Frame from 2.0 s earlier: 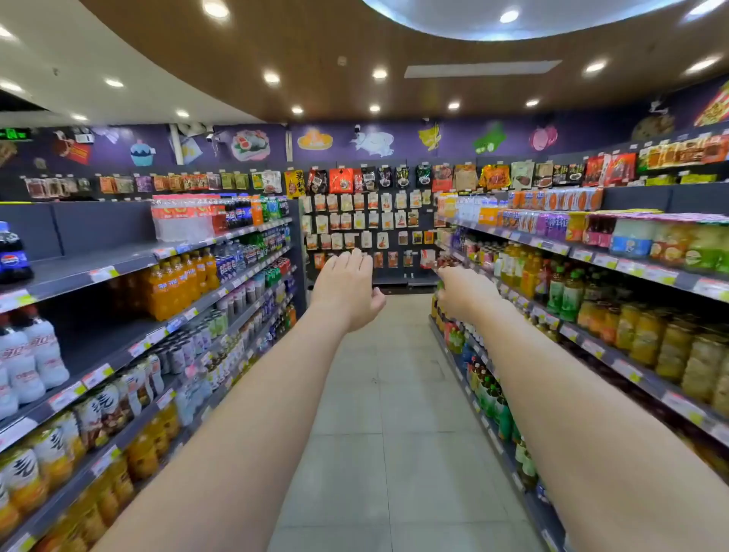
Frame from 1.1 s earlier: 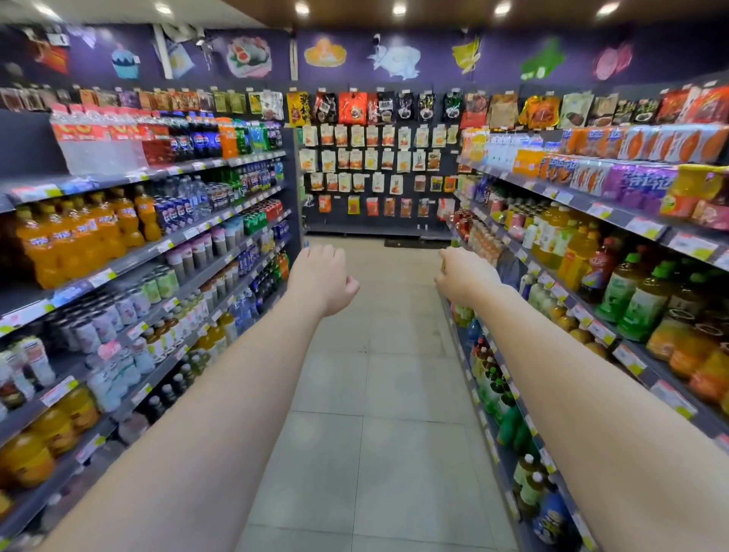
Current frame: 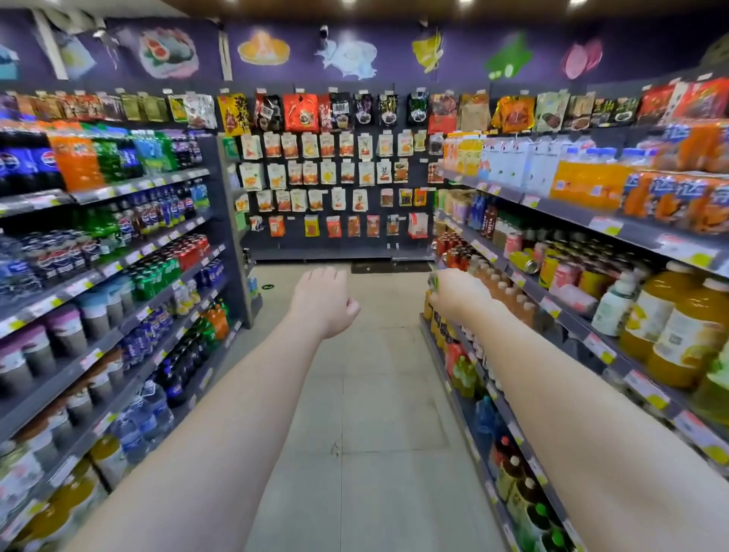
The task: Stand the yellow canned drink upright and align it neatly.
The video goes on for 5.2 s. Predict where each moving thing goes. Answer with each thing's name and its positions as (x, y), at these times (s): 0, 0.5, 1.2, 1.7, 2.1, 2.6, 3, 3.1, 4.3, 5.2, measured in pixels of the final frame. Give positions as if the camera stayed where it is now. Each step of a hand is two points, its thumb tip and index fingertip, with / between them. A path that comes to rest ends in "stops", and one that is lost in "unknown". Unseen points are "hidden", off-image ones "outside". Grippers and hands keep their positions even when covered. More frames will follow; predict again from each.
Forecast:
left hand: (352, 293)/(339, 285) (356, 248)/(347, 245) (387, 220)/(384, 218) (432, 217)/(431, 216) (465, 228)/(466, 226) (480, 236)/(487, 235) (494, 246)/(501, 245) (498, 249)/(505, 248) (506, 250)/(513, 248) (513, 255)/(520, 253)
right hand: (438, 290)/(440, 287) (404, 253)/(406, 249) (425, 228)/(429, 229) (456, 224)/(462, 224) (484, 235)/(491, 235) (492, 249)/(502, 251) (507, 256)/(518, 257) (511, 257)/(521, 258) (515, 266)/(531, 256) (522, 260)/(542, 260)

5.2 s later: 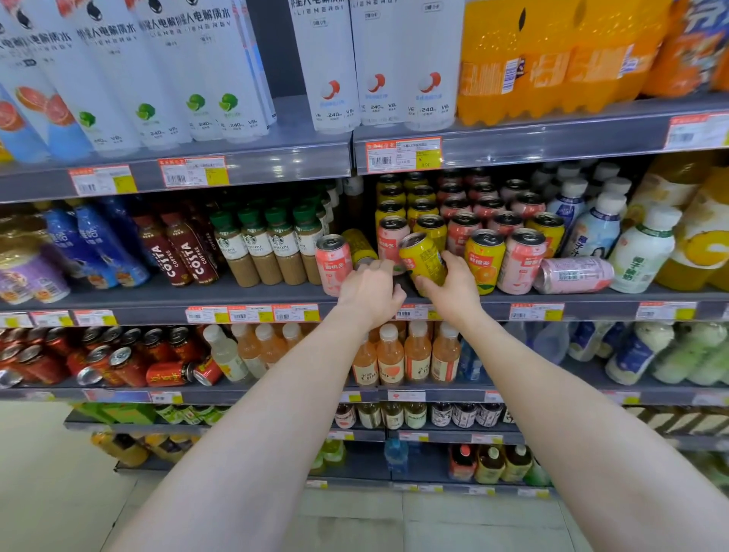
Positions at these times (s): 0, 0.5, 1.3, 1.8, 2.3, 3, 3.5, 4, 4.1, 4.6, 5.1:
left hand: (398, 280)/(391, 267) (396, 282)/(388, 273) (381, 260)/(373, 247) (373, 261)/(359, 246) (378, 270)/(362, 246) (383, 273)/(351, 255) (376, 272)/(357, 248) (374, 256)/(355, 231) (374, 254)/(357, 226) (374, 237)/(367, 225) (365, 235)/(370, 215)
right hand: (418, 277)/(439, 252) (429, 280)/(438, 256) (417, 277)/(443, 260) (417, 284)/(446, 260) (418, 283)/(444, 261) (419, 282)/(447, 260) (418, 281)/(447, 260) (418, 282)/(444, 263) (417, 281)/(441, 268) stops

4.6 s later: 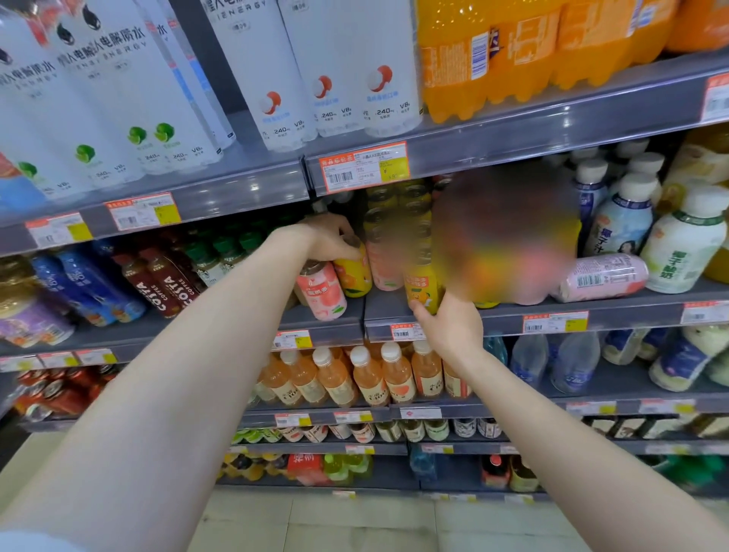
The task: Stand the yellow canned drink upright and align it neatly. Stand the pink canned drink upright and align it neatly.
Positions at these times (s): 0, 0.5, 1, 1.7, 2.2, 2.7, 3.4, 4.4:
pink drink can: (600, 278) (600, 278) (600, 278) (592, 277) (599, 277) (624, 275) (634, 265) (622, 265)
left hand: (358, 255)/(351, 240) (348, 253)/(355, 228) (366, 262)/(367, 234) (461, 302)/(457, 265) (572, 293)/(556, 271) (628, 296)/(615, 259) (636, 286)/(623, 232) (610, 257)/(582, 226)
right hand: (413, 299)/(437, 283) (412, 300)/(437, 281) (421, 285)/(446, 271) (532, 304)/(545, 295) (615, 288)/(633, 287) (643, 291)/(646, 275) (649, 286)/(654, 269) (599, 276)/(609, 240)

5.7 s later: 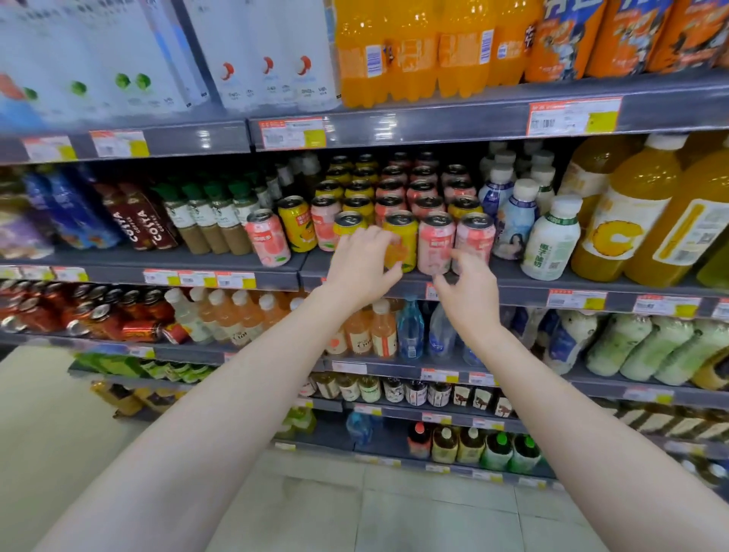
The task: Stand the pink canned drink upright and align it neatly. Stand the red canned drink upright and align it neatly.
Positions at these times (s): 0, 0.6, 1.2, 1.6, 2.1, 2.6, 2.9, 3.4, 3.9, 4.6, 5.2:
pink drink can: (474, 241) (425, 264) hidden hidden hidden hidden hidden hidden hidden hidden hidden
red drink can: (142, 330) (142, 330) (142, 330) (142, 330) (142, 330) (142, 330) (145, 327) (155, 330) (149, 324) (133, 318) (129, 320)
left hand: (398, 261)/(394, 241) (178, 351)/(172, 330) (52, 377)/(46, 362) (59, 350)/(51, 342) (82, 335)/(84, 324) (115, 334)/(126, 318) (133, 338)/(145, 320) (144, 342)/(151, 322) (141, 336)/(142, 315) (134, 322)/(122, 314) (130, 343)/(120, 338)
right hand: (438, 274)/(448, 260) (251, 342)/(262, 315) (115, 357)/(123, 347) (115, 339)/(121, 330) (136, 334)/(148, 324) (143, 336)/(156, 330) (148, 336)/(162, 331) (154, 338)/(169, 334) (154, 332)/(168, 329) (153, 332)/(168, 328) (154, 322)/(175, 331)

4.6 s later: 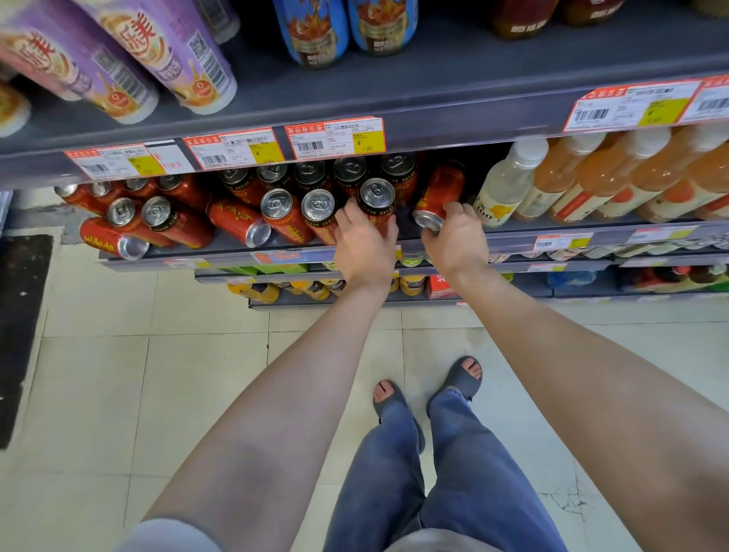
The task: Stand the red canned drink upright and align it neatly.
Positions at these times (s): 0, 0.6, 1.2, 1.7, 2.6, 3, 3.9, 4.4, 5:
left hand: (391, 215)/(353, 205) (394, 252)/(367, 245) (411, 250)/(397, 232) (418, 228)/(408, 206) (435, 220)/(416, 206) (432, 224)/(415, 206) (401, 250)/(394, 226) (311, 300)/(302, 278) (160, 314)/(147, 286)
right hand: (430, 227)/(444, 214) (419, 209)/(443, 217) (421, 203)/(433, 214) (423, 218)/(433, 212) (431, 230)/(454, 199) (436, 226)/(455, 199) (429, 243)/(433, 224) (361, 291)/(360, 271) (232, 308)/(235, 277)

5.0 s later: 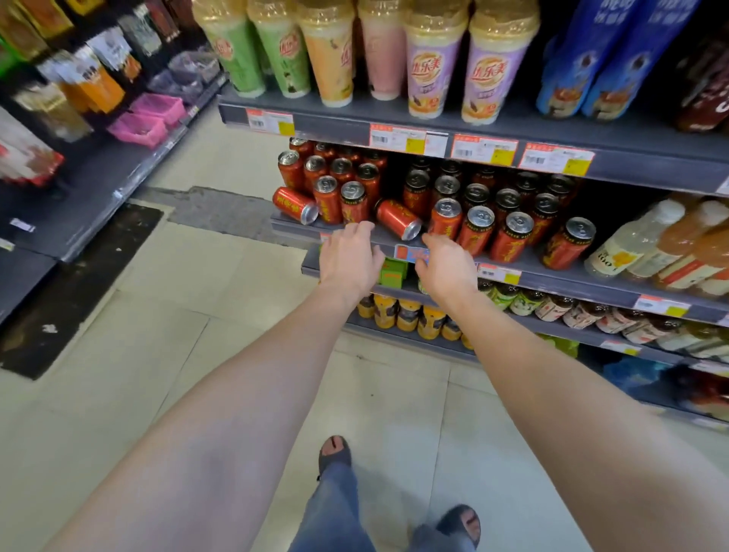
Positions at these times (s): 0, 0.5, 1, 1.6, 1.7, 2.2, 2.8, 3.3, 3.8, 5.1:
left hand: (376, 243)/(368, 224) (330, 236)/(329, 218) (320, 228)/(317, 216) (330, 231)/(327, 221) (331, 235)/(327, 226) (339, 232)/(335, 220) (333, 227)/(329, 217) (328, 237)/(324, 227) (318, 236)/(311, 227) (300, 220)/(292, 216)
right hand: (422, 257)/(426, 239) (379, 237)/(387, 227) (383, 219)/(395, 209) (388, 227)/(401, 213) (391, 227)/(400, 213) (385, 234)/(406, 214) (379, 224)/(405, 211) (384, 220)/(411, 212) (386, 224)/(415, 217) (344, 221)/(355, 215)

